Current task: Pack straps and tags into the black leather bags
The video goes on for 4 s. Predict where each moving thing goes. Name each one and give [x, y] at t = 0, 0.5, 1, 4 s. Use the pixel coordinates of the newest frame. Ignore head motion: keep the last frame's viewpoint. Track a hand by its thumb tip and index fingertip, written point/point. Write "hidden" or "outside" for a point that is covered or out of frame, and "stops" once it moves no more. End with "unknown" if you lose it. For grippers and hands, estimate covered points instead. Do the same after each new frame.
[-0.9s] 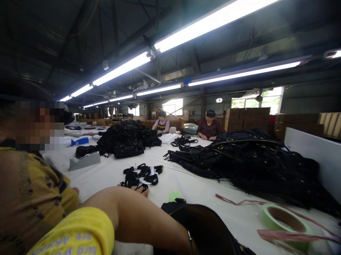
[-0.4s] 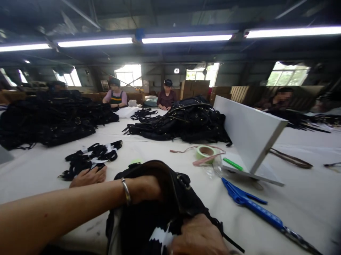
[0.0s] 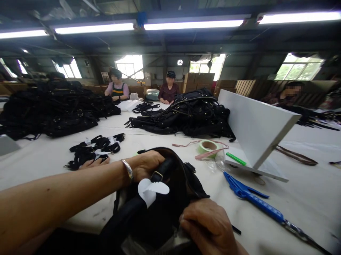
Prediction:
black leather bag: [163, 209] [161, 202] [161, 209] [165, 197]
black strap with white tag: hidden [146, 141] [172, 181] hidden
right hand: [186, 220]/[186, 222] [191, 220]/[189, 218] [189, 212]/[188, 213] [187, 216]/[186, 221]

